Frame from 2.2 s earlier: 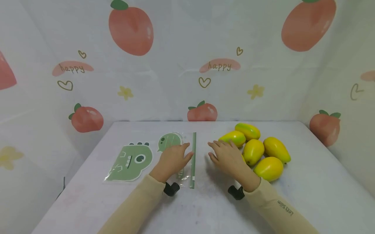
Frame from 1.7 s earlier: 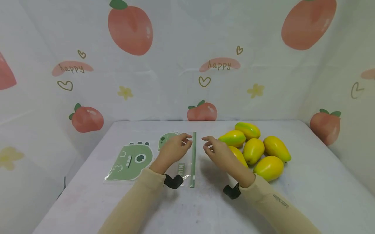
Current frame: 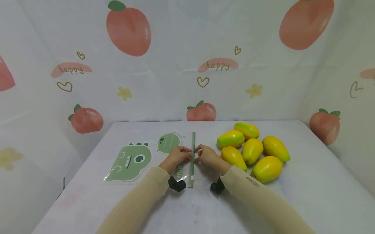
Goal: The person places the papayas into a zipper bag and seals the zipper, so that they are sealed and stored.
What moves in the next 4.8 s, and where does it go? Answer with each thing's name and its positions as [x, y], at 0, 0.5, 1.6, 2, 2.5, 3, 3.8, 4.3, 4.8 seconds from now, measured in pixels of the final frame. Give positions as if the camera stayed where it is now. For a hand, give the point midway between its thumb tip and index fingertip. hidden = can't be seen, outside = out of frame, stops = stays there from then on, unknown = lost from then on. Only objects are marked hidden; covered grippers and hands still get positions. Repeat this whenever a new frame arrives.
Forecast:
clear zipper bag with green dinosaur print: [152, 159] [152, 159] [152, 159] [152, 158] [153, 158] [155, 158] [170, 154] [177, 152] [169, 154]
left hand: [190, 155] [191, 154] [190, 152] [190, 154] [190, 155] [192, 154] [181, 141] [170, 142] [181, 140]
right hand: [193, 157] [192, 158] [192, 158] [192, 158] [191, 157] [192, 157] [199, 140] [207, 142] [201, 142]

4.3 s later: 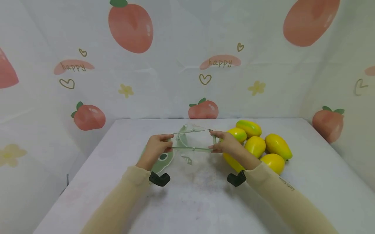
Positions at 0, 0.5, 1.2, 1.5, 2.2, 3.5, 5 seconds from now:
clear zipper bag with green dinosaur print: [179, 150] [171, 151] [177, 147] [177, 148] [170, 151] [171, 146] [164, 154]
left hand: [172, 140] [183, 138] [174, 132] [172, 132] [187, 135] [173, 128] [186, 139]
right hand: [209, 139] [203, 139] [204, 138] [205, 137] [197, 136] [197, 140] [205, 137]

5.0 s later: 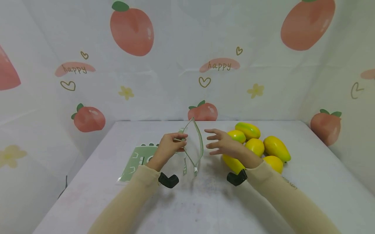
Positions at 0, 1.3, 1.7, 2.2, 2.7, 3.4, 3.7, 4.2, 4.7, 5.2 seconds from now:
yellow papaya: [234, 162] [234, 162] [234, 162] [227, 162] [222, 166] [221, 168] [220, 167] [221, 162] [220, 151] [213, 147]
right hand: [204, 139] [235, 139] [232, 147] [226, 155] [220, 163] [218, 166] [218, 167] [220, 161] [220, 150] [212, 146]

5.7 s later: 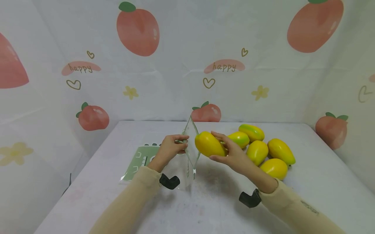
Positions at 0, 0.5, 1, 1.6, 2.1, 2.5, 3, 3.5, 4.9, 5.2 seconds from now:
yellow papaya: [210, 145] [209, 146] [207, 146] [206, 148] [206, 147] [205, 147] [205, 145] [204, 145] [201, 147] [200, 148]

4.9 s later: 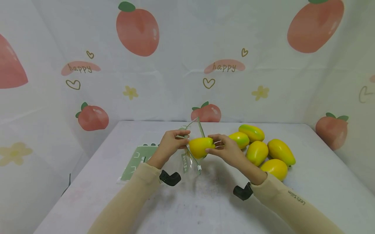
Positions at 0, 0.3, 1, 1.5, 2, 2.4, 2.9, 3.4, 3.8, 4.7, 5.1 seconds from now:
yellow papaya: [201, 148] [199, 149] [194, 149] [191, 149] stops
right hand: [205, 144] [204, 145] [204, 145] [205, 144] [207, 143] [219, 138] [246, 133] [272, 136] [277, 147] [277, 161] [279, 166]

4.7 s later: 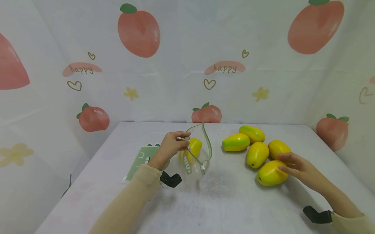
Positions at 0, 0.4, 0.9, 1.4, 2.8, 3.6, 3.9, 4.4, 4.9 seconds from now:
yellow papaya: [272, 173] [272, 173] [270, 173] [269, 174] [268, 175] [255, 171] [249, 169] [241, 161] [232, 154]
right hand: [278, 162] [280, 167] [277, 171] [276, 173] [273, 174] [262, 169] [256, 167] [247, 161] [238, 153]

